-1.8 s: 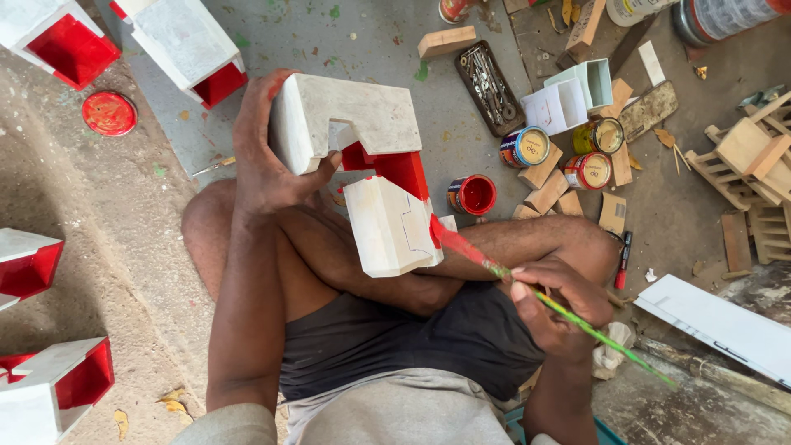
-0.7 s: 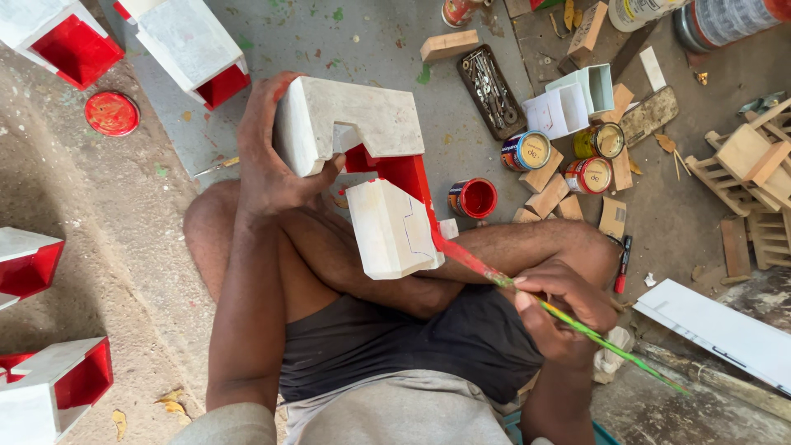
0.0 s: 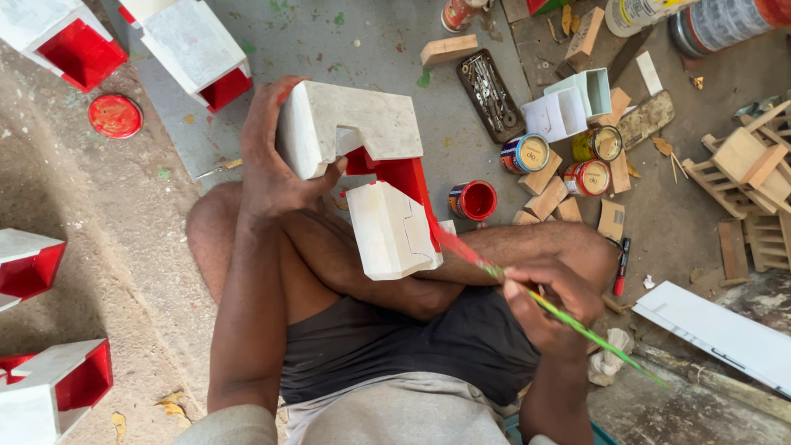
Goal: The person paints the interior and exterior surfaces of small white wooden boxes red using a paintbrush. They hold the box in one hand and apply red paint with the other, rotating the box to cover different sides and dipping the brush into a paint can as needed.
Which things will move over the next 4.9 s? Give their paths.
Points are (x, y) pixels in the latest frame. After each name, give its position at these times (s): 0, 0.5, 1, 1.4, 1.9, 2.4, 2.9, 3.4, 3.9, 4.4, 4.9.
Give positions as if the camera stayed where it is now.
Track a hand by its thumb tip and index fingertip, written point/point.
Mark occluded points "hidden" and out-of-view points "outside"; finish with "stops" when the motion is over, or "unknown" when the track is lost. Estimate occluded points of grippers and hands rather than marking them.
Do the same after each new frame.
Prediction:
white and red wooden toy truck body: (372, 173) (372, 173) (377, 171) (380, 170) (385, 167) (389, 164) (392, 162) (390, 163) (387, 163) (381, 162) (369, 164)
green-handled paintbrush: (546, 304) (546, 302) (543, 282) (552, 279) (561, 274) (576, 282) (587, 294) (592, 304) (595, 315) (586, 314) (559, 308)
left hand: (344, 162)/(304, 83) (343, 161)/(302, 86) (351, 158)/(310, 77) (357, 157)/(316, 75) (365, 155)/(329, 76) (371, 152)/(336, 72) (372, 152)/(341, 73) (371, 151)/(340, 73) (367, 152)/(331, 79) (357, 151)/(319, 74) (345, 152)/(298, 82)
right hand: (512, 280)/(515, 269) (514, 281)/(515, 268) (513, 264)/(516, 252) (525, 263)/(527, 249) (526, 251)/(530, 244) (534, 257)/(536, 246) (542, 269)/(542, 258) (544, 280)/(544, 268) (549, 292)/(546, 278) (554, 296)/(554, 283) (538, 298)/(539, 285)

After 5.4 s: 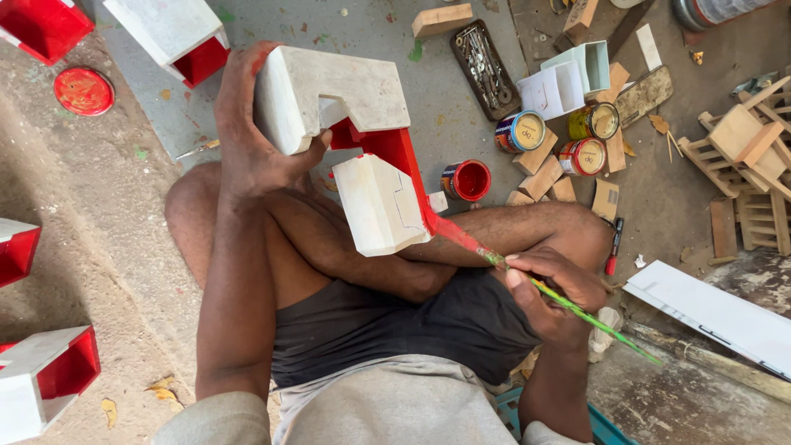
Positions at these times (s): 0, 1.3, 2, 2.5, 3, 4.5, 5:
white and red wooden toy truck body: (355, 145) (355, 143) (366, 141) stops
green-handled paintbrush: (541, 288) (542, 308) (553, 295) (557, 313) (557, 312) (562, 283) (569, 266)
left hand: (331, 131)/(278, 58) (328, 131)/(275, 55) (340, 132)/(290, 52) (342, 133)/(294, 50) (343, 131)/(297, 50) (343, 133)/(298, 52) (346, 137)/(304, 54)
right hand: (518, 275)/(519, 264) (519, 295)/(520, 281) (534, 281)/(533, 271) (534, 295)/(534, 285) (531, 292)/(534, 281) (530, 266)/(530, 254) (539, 253)/(540, 239)

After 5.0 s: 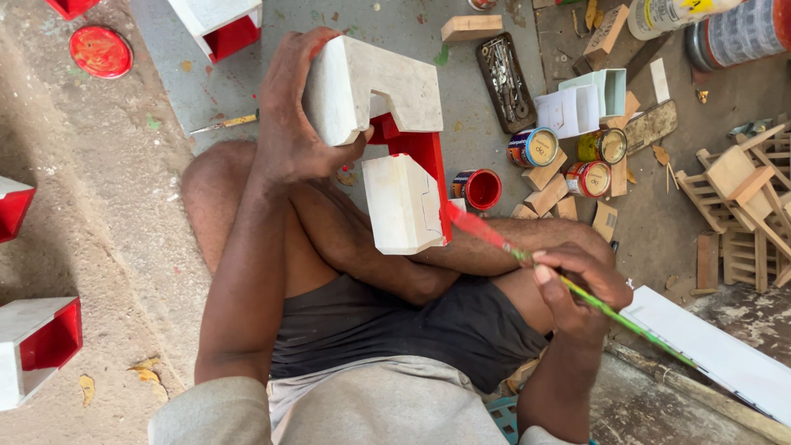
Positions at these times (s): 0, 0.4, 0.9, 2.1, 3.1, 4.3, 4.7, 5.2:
white and red wooden toy truck body: (388, 143) (390, 144) (390, 146) (391, 150) (393, 151) (386, 140) (391, 165) (413, 175)
green-handled paintbrush: (567, 283) (571, 281) (564, 271) (580, 248) (582, 270) (596, 255) (575, 259) (583, 266)
left hand: (363, 132)/(335, 44) (367, 129)/(338, 44) (366, 130)/(341, 40) (367, 136)/(344, 46) (372, 135)/(349, 45) (359, 122)/(324, 27) (358, 152)/(317, 55) (372, 165)/(314, 54)
right hand: (540, 267)/(542, 254) (531, 254)/(533, 243) (533, 253)/(535, 244) (546, 239)/(540, 227) (534, 254)/(531, 246) (600, 249)/(600, 234) (594, 282)/(581, 248) (588, 295)/(585, 256)

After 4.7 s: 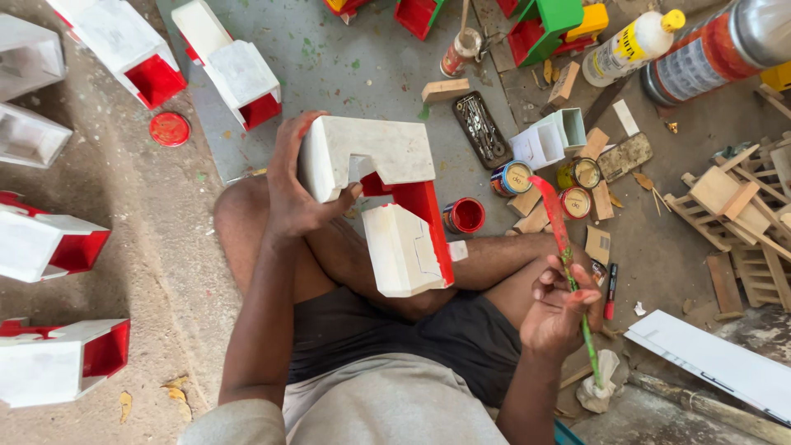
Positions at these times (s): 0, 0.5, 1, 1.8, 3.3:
white and red wooden toy truck body: (384, 198) (399, 200) (402, 196) (379, 174) (357, 158)
green-handled paintbrush: (571, 279) (575, 282) (581, 279) (576, 290) (547, 281)
left hand: (357, 189)/(321, 117) (363, 193)/(315, 114) (373, 189)/(310, 115) (342, 174)/(261, 102) (333, 159)/(256, 93)
right hand: (593, 300)/(577, 269) (584, 310)/(577, 274) (595, 303)/(583, 268) (582, 296)/(586, 271) (543, 282)/(541, 266)

